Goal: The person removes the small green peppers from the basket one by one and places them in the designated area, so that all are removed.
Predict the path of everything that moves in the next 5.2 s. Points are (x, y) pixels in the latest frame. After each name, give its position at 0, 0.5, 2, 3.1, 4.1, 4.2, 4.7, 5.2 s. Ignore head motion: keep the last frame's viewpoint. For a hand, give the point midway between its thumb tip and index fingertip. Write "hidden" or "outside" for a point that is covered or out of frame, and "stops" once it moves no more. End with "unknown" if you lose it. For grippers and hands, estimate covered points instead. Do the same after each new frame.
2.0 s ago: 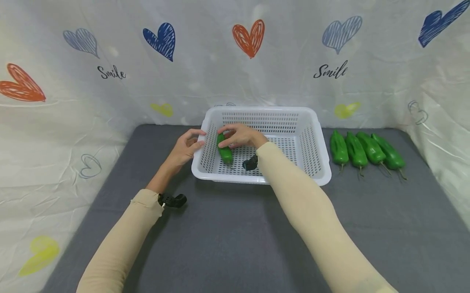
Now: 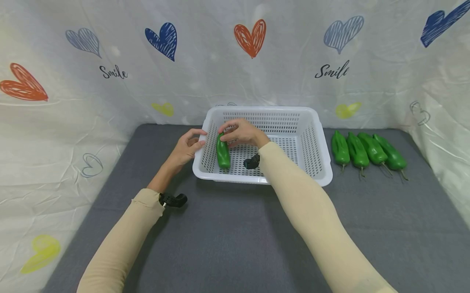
small green pepper: (223, 152) (222, 147) (234, 123) (264, 127) (309, 123) (316, 123) (348, 125) (375, 130)
right hand: (217, 137) (218, 131) (232, 102) (261, 106) (312, 101) (320, 100) (347, 103) (373, 106)

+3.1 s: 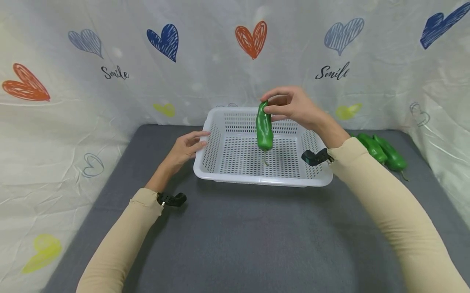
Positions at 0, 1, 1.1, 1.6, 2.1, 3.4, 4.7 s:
small green pepper: (264, 128) (310, 124) (317, 123) (348, 126) (375, 131) (359, 176) hidden
right hand: (262, 106) (312, 102) (320, 101) (347, 104) (373, 107) (353, 155) unknown

